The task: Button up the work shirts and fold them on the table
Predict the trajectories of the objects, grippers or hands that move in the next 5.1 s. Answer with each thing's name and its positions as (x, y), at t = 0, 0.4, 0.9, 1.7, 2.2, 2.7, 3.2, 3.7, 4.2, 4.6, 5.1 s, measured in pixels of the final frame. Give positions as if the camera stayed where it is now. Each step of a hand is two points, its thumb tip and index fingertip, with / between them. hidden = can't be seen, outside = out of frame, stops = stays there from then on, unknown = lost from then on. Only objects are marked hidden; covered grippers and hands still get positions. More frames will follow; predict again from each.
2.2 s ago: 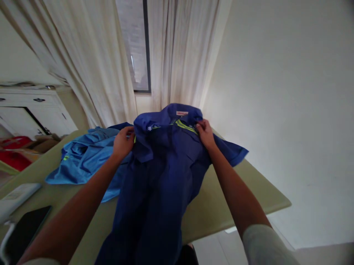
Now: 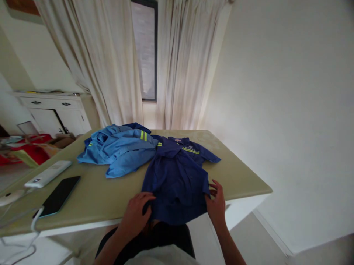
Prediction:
navy work shirt with reflective stripes: (177, 175) (176, 166) (174, 168) (171, 168) (171, 168) (172, 168) (171, 169) stops
left hand: (148, 207)/(155, 201) (177, 184)/(177, 173) (165, 184)/(175, 175) (180, 179)/(180, 183) (185, 181)/(182, 183) (183, 181)/(181, 184) (184, 185)/(187, 184) (184, 185)/(185, 185) (182, 185)/(186, 181) (180, 188)/(184, 184) unknown
right hand: (208, 193)/(213, 183) (207, 172)/(205, 161) (187, 184)/(183, 179) (182, 186)/(181, 182) (187, 182)/(185, 183) (187, 182)/(186, 185) (188, 183)/(188, 182) stops

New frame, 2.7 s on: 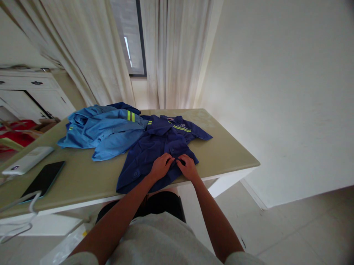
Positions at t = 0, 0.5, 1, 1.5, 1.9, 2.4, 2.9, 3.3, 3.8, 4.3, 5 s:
left hand: (173, 159)/(172, 162) (174, 162)/(177, 161) (175, 162)/(176, 162) (173, 162)/(177, 159) (167, 167)/(171, 162) unknown
right hand: (177, 160)/(177, 162) (178, 160)/(178, 160) (179, 161)/(177, 161) (178, 162)/(177, 162) (180, 160)/(179, 161) (180, 160)/(179, 160) (180, 160)/(180, 161) (185, 155)/(185, 158) (184, 156)/(182, 158) (181, 159)/(181, 159) (179, 161)/(178, 162)

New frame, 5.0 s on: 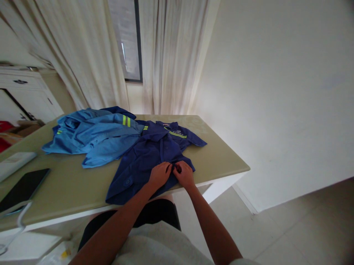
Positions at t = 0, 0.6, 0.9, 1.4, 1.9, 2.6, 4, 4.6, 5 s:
left hand: (170, 165)/(170, 168) (171, 167)/(170, 171) (170, 169)/(171, 170) (167, 167)/(168, 171) (169, 167)/(168, 171) (170, 170)/(170, 171) (166, 177)/(167, 178) stops
right hand: (175, 167)/(174, 168) (175, 167)/(173, 167) (177, 167)/(175, 165) (173, 169)/(171, 169) (174, 168)/(172, 169) (177, 167)/(176, 170) (172, 177)/(172, 178) (171, 177)/(169, 175) (171, 177)/(169, 174)

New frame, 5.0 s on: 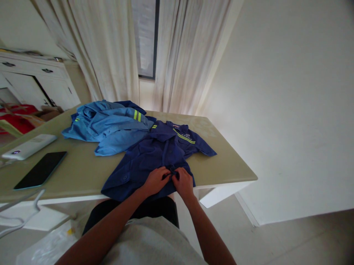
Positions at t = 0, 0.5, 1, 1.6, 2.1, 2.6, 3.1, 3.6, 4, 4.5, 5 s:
navy work shirt with reflective stripes: (160, 153) (162, 147) (166, 134) (164, 135) (163, 134) (163, 134) (164, 138) stops
left hand: (169, 175)/(171, 177) (169, 161)/(172, 161) (166, 142)/(168, 142) (163, 144)/(168, 143) (164, 141)/(164, 144) (165, 145)/(164, 147) (165, 148)/(164, 146) (163, 145)/(165, 146) (163, 145)/(167, 142) stops
right hand: (176, 175)/(174, 172) (176, 160)/(175, 159) (171, 143)/(171, 143) (168, 143)/(168, 144) (165, 144)/(167, 145) (172, 140)/(173, 142) (174, 136)/(173, 142) (169, 148)/(167, 145) stops

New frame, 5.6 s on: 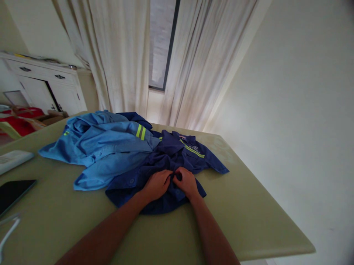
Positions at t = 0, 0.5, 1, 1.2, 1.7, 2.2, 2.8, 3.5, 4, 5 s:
navy work shirt with reflective stripes: (170, 164) (171, 163) (170, 163) (170, 164) (170, 163) (170, 163) (170, 162) (170, 164) (173, 170) (171, 182)
left hand: (169, 176)/(174, 173) (170, 176)/(175, 173) (172, 180)/(177, 175) (171, 180)/(177, 174) (169, 178)/(171, 177) (169, 178)/(172, 177) (166, 176)/(169, 177) (169, 176)/(171, 177) (168, 181)/(171, 171) (167, 193)/(172, 178)
right hand: (176, 176)/(175, 174) (176, 176)/(175, 175) (177, 176)/(175, 175) (177, 176)/(176, 176) (176, 176)/(174, 175) (176, 176)/(175, 177) (172, 177)/(171, 178) (176, 173)/(174, 173) (188, 166)/(189, 172) (186, 172)/(184, 169)

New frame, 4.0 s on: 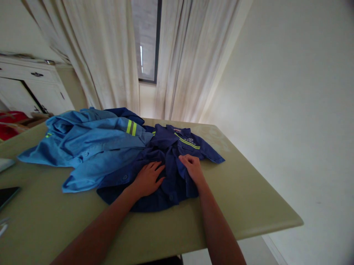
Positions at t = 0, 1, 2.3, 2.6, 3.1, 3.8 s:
navy work shirt with reflective stripes: (167, 163) (166, 176) (161, 182) stops
left hand: (164, 175)/(166, 165) (163, 186)/(167, 172) (172, 166)/(175, 165) stops
right hand: (182, 158)/(184, 165) (181, 165)/(179, 162) (176, 163)/(175, 164) stops

